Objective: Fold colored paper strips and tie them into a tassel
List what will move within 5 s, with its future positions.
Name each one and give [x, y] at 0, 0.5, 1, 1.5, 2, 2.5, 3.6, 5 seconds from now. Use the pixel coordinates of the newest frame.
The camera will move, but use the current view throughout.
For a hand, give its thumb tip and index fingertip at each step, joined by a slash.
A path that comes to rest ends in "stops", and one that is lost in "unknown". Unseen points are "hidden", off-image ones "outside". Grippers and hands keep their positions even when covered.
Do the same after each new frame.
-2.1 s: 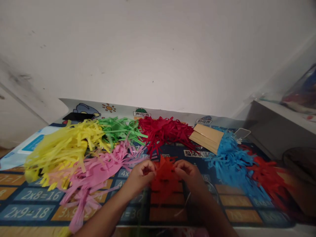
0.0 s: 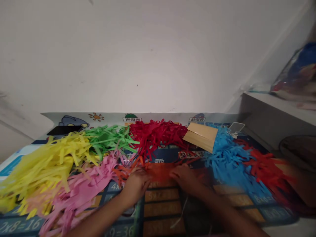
orange-red fringed paper sheet: [161, 172] [161, 172] [162, 171] [163, 170] [161, 167] [161, 167] [161, 165] [158, 166]
left hand: [152, 178]/[151, 183] [154, 166]/[151, 170] [153, 167]/[153, 166] [157, 176]/[156, 175] [153, 168]/[153, 170] [152, 164]/[149, 170] [151, 167]/[152, 169] [156, 166]/[155, 169]
right hand: [169, 174]/[169, 179] [170, 167]/[173, 171] [171, 165]/[174, 166] [172, 176]/[167, 171] [171, 170]/[171, 168] [172, 165]/[175, 168] [169, 165]/[170, 167] [161, 166]/[162, 165]

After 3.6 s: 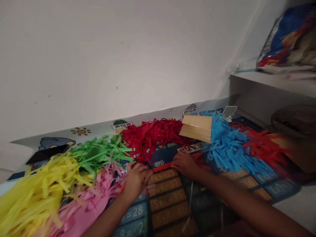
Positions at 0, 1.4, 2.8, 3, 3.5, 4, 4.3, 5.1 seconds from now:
orange-red fringed paper sheet: [162, 167] [159, 169] [174, 232] outside outside [150, 229] [149, 223] outside
left hand: [151, 172]/[153, 174] [157, 170]/[156, 173] [144, 211]/[159, 203] [149, 216]/[156, 210] [157, 219]/[161, 219] unknown
right hand: [170, 165]/[172, 167] [161, 169]/[162, 167] [156, 216]/[155, 214] [155, 216]/[158, 209] [158, 223]/[162, 215] [200, 145]/[199, 146] [198, 146]/[201, 146] [167, 200]/[167, 194]

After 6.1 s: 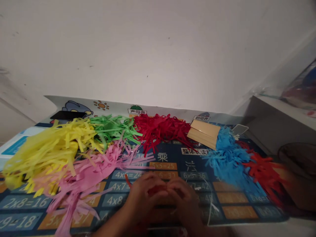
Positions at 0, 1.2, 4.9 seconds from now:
orange-red fringed paper sheet: [156, 194] [153, 201] hidden
white string: hidden [177, 210] [249, 208]
left hand: [167, 190]/[166, 186] [161, 189]/[162, 191] unknown
right hand: [168, 187]/[168, 192] [178, 201]/[177, 200] [230, 140]/[230, 141]

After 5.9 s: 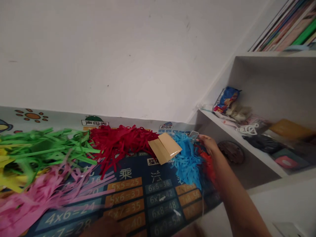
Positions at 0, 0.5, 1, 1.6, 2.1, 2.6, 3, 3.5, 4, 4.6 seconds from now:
blue fringed paper sheet: [190, 150] [190, 152] [177, 150] [120, 169] [109, 181] [115, 188] [140, 197] [126, 201] [134, 197] [134, 196]
right hand: [197, 135]/[196, 136] [193, 141]/[193, 142] [161, 124]/[162, 124] [131, 155]/[124, 158] outside/[75, 204] [147, 172]/[132, 170] [157, 202]/[154, 187] [150, 205]/[141, 205] [148, 200]/[144, 203] [148, 190]/[148, 193]

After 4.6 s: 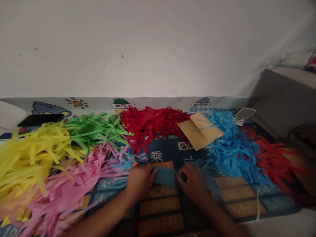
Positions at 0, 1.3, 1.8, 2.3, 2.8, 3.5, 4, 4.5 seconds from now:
blue fringed paper sheet: [166, 176] [168, 171] [165, 170] [167, 169] [164, 171] stops
left hand: [156, 168]/[154, 169] [154, 173]/[156, 174] [154, 165]/[151, 170] [155, 172]/[158, 173] [154, 171]/[156, 174] [152, 168]/[151, 171] [160, 172]/[161, 173] [155, 169]/[154, 171]
right hand: [180, 174]/[180, 176] [178, 174]/[177, 176] [177, 169]/[180, 172] [176, 176]/[175, 176] [172, 172]/[170, 172] [176, 168]/[178, 168] [172, 169]/[172, 170] [173, 168]/[175, 169]

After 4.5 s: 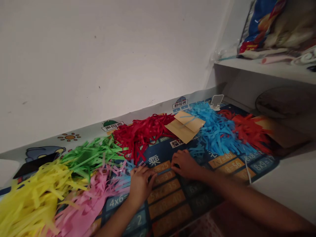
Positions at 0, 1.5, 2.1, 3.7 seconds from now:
blue fringed paper sheet: [163, 171] [168, 218] [152, 211] [159, 221]
left hand: [155, 173]/[155, 175] [162, 205]/[166, 200] [148, 185]/[153, 187] [163, 199]/[161, 195]
right hand: [171, 166]/[173, 166] [158, 199]/[162, 197] [194, 140]/[191, 140] [165, 197]/[166, 195]

